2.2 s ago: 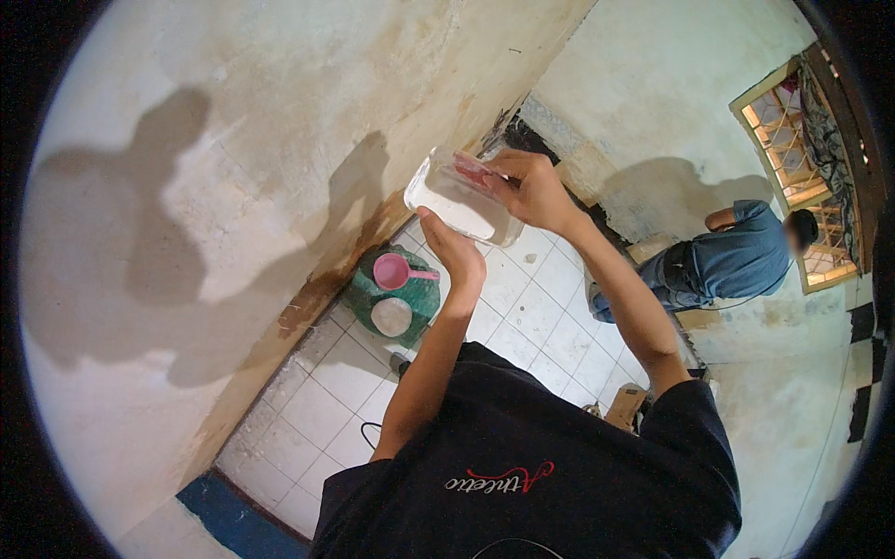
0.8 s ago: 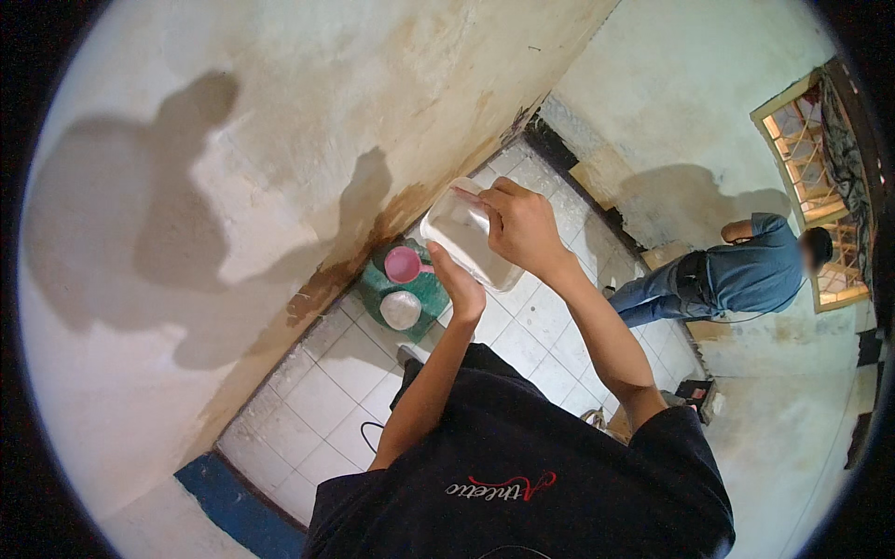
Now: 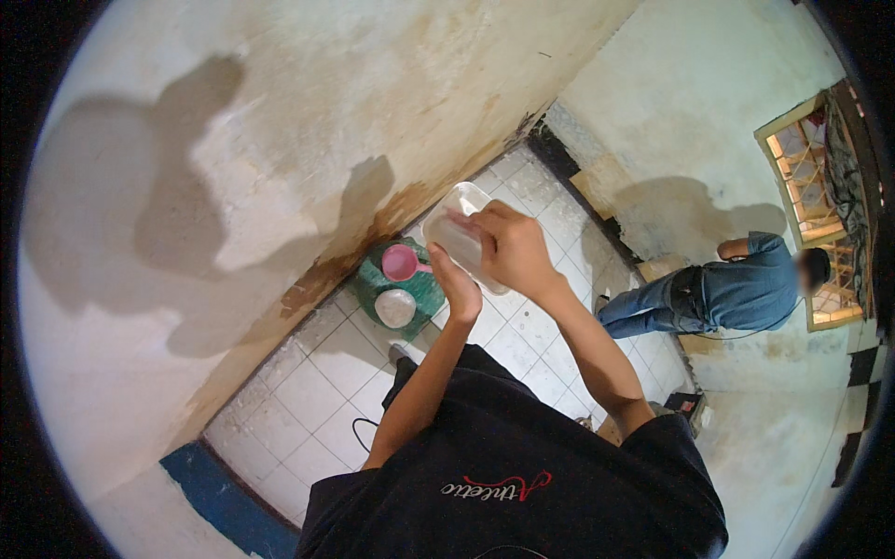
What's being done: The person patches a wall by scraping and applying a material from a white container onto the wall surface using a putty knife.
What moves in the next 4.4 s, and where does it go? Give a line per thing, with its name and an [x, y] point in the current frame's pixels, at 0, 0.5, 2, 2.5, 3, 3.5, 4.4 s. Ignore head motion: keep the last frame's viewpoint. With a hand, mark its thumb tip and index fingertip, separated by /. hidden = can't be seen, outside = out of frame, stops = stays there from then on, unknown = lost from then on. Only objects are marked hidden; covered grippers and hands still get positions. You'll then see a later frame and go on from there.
white plastic container: [467, 238] [467, 240] [460, 241] [454, 251] [460, 251] [482, 245] [463, 248]
red plastic putty knife: [466, 222] [462, 217] [455, 251] [463, 252] [474, 244] [517, 232] [504, 232]
right hand: [485, 234]/[474, 223] [483, 226]/[478, 223] [479, 262]/[473, 256] [482, 260]/[476, 254] [494, 252]/[487, 245] [539, 228]/[535, 228] [530, 237]/[522, 229]

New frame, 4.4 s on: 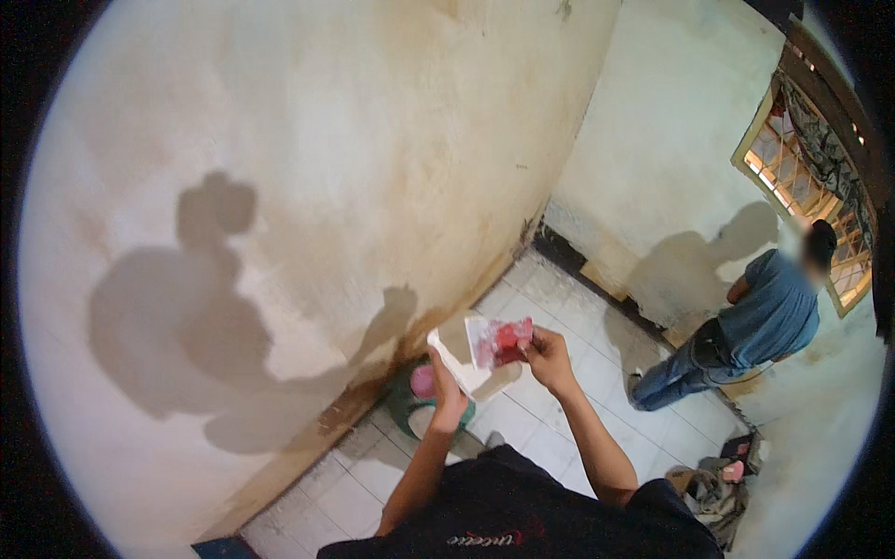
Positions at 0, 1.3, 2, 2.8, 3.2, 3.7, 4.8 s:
white plastic container: [470, 359] [462, 362] [477, 335] [475, 344] [475, 343] [429, 339] [327, 419]
red plastic putty knife: [498, 341] [477, 350] [480, 326] [480, 325] [487, 333] [454, 322] [363, 274]
left hand: [431, 349]/[450, 336] [423, 358]/[448, 339] [435, 326]/[457, 312] [433, 335]/[460, 322] [429, 334]/[459, 320] [387, 327]/[417, 316] [287, 413]/[307, 400]
right hand: [521, 341]/[514, 336] [473, 355]/[482, 336] [493, 321]/[494, 317] [492, 326]/[493, 321] [501, 321]/[500, 317] [472, 322]/[467, 317] [376, 264]/[371, 266]

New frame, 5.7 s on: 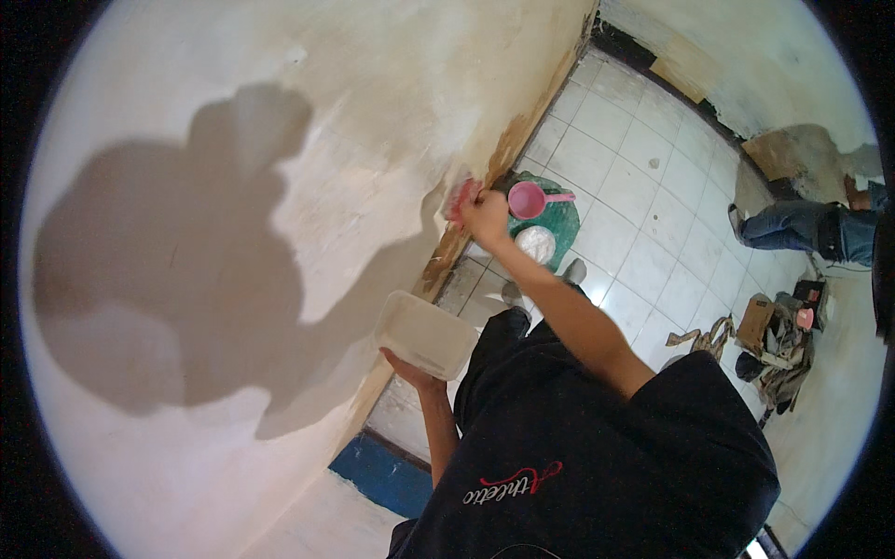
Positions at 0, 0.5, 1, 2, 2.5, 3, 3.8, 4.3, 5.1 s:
white plastic container: [440, 317] [435, 323] [425, 333] [436, 332] [437, 332] [444, 319] [447, 312] [460, 297] [550, 191]
red plastic putty knife: [461, 201] [455, 118] [446, 154] [494, 151] [449, 194] [412, 148] [490, 175] [430, 82] [559, 181]
right hand: [466, 194]/[463, 201] [479, 113]/[476, 114] [461, 157]/[457, 155] [498, 139]/[495, 156] [458, 198]/[460, 208] [416, 127]/[414, 136] [492, 165]/[486, 168] [460, 53]/[444, 64] [561, 161]/[563, 155]

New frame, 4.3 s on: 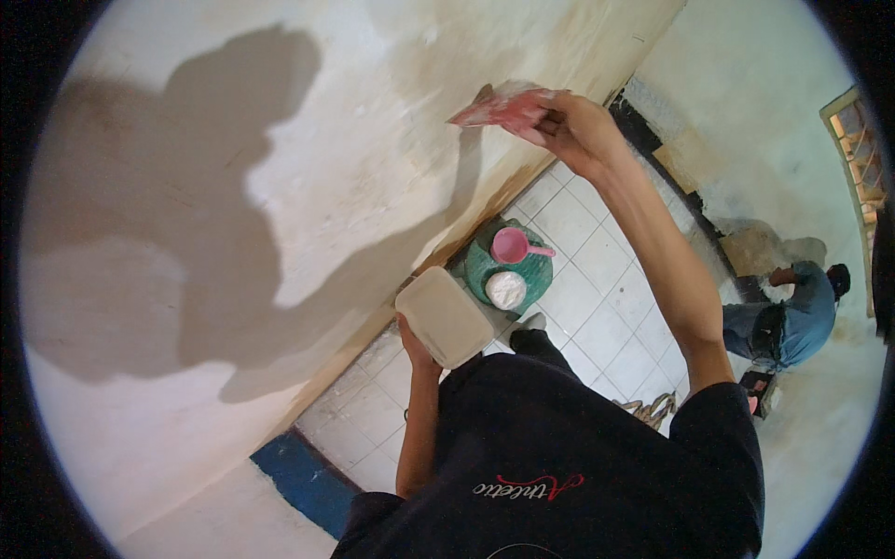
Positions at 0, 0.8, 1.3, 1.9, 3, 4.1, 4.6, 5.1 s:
white plastic container: [443, 317] [555, 240] [563, 234] hidden [465, 346] [470, 337] [477, 339] [473, 351]
red plastic putty knife: [503, 112] [570, 231] [585, 220] [543, 195] [491, 176] [545, 90] [492, 185] [513, 152]
left hand: [397, 314]/[418, 294] [503, 232]/[531, 215] [517, 233]/[538, 213] unknown
right hand: [539, 97]/[521, 102] [577, 215]/[580, 211] [601, 207]/[595, 205] [565, 192]/[557, 190] [503, 165]/[496, 172] [566, 77]/[551, 77] [499, 176]/[490, 180] [538, 148]/[526, 145]

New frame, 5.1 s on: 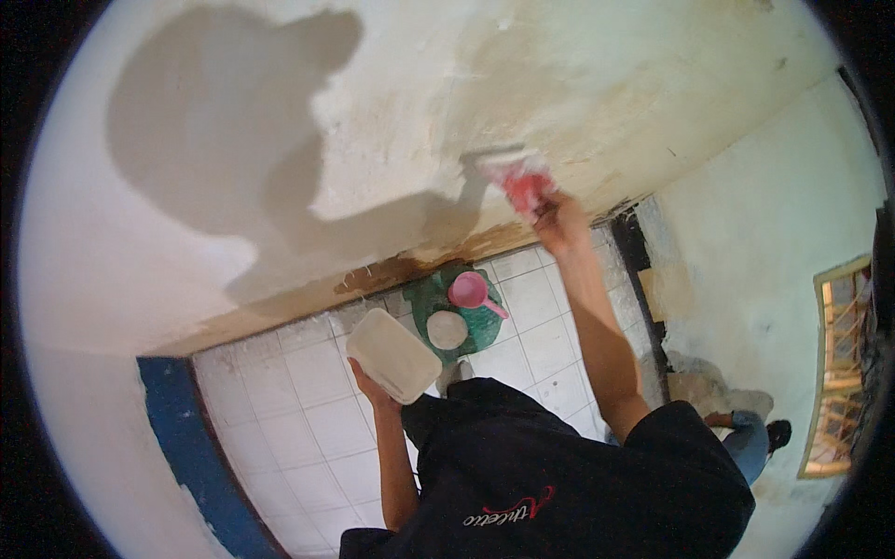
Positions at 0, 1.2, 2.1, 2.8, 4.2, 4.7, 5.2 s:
white plastic container: [393, 355] [324, 346] [335, 355] [315, 368] [326, 359] [329, 356] [325, 362]
red plastic putty knife: [520, 182] [558, 146] [520, 139] [476, 189] [467, 213] [530, 163] [480, 181]
left hand: [350, 358]/[370, 336] [279, 334]/[305, 320] [291, 344]/[316, 331] [270, 359]/[296, 343] [281, 347]/[308, 333] [286, 343]/[313, 330] [281, 350]/[308, 337]
right hand: [544, 188]/[535, 181] [579, 132]/[567, 136] [555, 128]/[538, 128] [498, 182]/[485, 183] [481, 206]/[474, 204] [555, 163]/[542, 154] [502, 178]/[490, 176]

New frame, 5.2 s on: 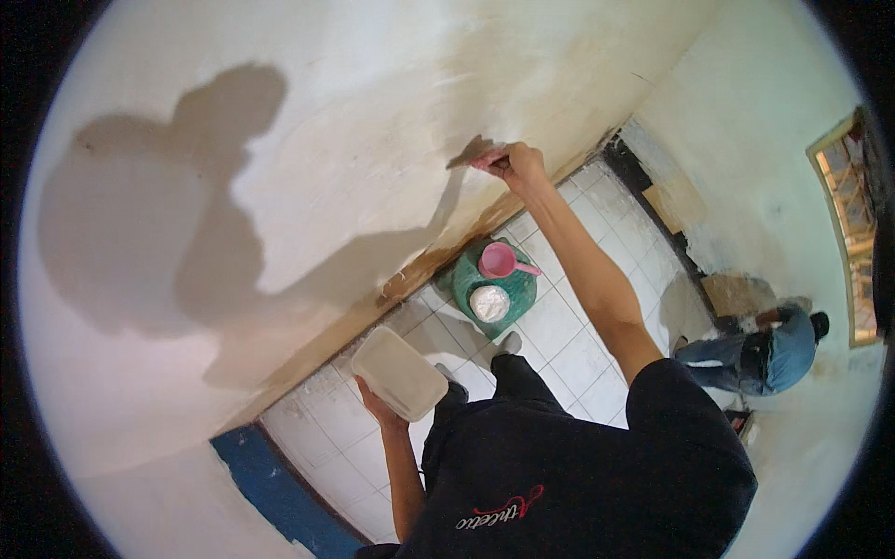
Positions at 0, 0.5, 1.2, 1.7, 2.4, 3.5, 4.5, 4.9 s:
white plastic container: [399, 373] [389, 363] [367, 380] [381, 378] [404, 377] [411, 381] [424, 379] [420, 375]
red plastic putty knife: [482, 161] [529, 134] [465, 223] [485, 172] [486, 163] [499, 149] [550, 108] [494, 195]
left hand: [356, 378]/[375, 357] [346, 360]/[363, 339] [328, 372]/[346, 356] [342, 365]/[357, 351] [365, 362]/[379, 350] [372, 368]/[390, 355] [385, 365]/[402, 354] [384, 364]/[399, 350]
right hand: [501, 151]/[490, 154] [554, 148]/[551, 137] [475, 226]/[476, 227] [496, 180]/[491, 178] [490, 169]/[489, 168] [515, 161]/[510, 162] [567, 118]/[562, 117] [504, 197]/[496, 202]

